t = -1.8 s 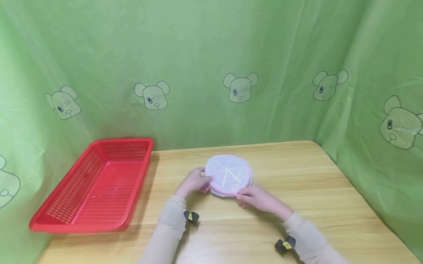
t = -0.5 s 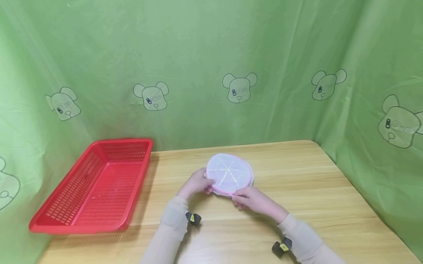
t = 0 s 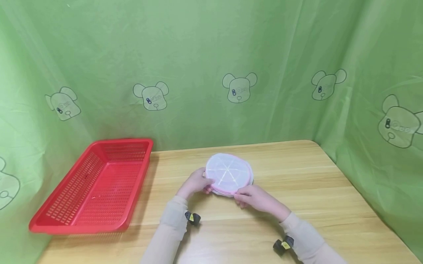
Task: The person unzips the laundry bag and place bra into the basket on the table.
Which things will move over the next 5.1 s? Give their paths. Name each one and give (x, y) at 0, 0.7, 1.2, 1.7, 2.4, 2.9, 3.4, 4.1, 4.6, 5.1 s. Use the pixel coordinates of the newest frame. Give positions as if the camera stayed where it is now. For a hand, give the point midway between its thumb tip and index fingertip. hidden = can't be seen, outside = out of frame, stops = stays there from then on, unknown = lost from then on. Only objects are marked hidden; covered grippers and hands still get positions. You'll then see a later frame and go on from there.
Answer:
right hand: (246, 199) (249, 197) (251, 196) (250, 197) (245, 200) (244, 199) (245, 199) (249, 196) (251, 195) (254, 193)

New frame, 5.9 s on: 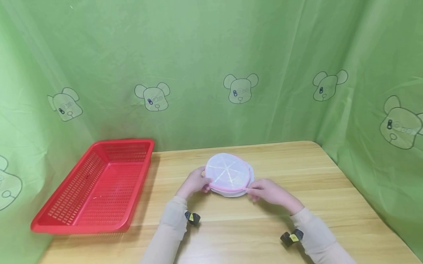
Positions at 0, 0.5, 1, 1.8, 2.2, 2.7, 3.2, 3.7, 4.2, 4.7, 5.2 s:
right hand: (257, 192) (256, 196) (252, 198) (246, 199) (243, 198) (244, 199) (244, 199) (246, 198) (248, 197) (250, 195) (251, 195)

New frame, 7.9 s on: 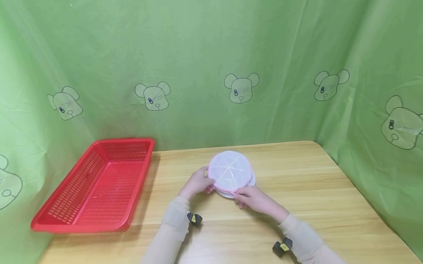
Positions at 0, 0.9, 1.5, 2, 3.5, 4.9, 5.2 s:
right hand: (245, 198) (247, 197) (249, 196) (251, 195) (254, 195) (247, 198) (247, 198)

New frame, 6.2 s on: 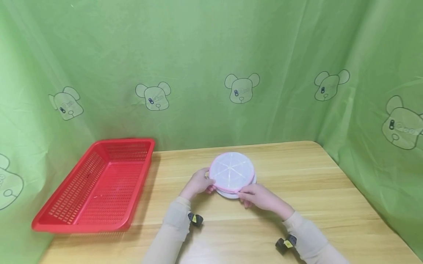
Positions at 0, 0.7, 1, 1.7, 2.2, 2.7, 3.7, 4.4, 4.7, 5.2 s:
right hand: (250, 197) (252, 196) (254, 195) (257, 193) (259, 192) (257, 194) (251, 197) stops

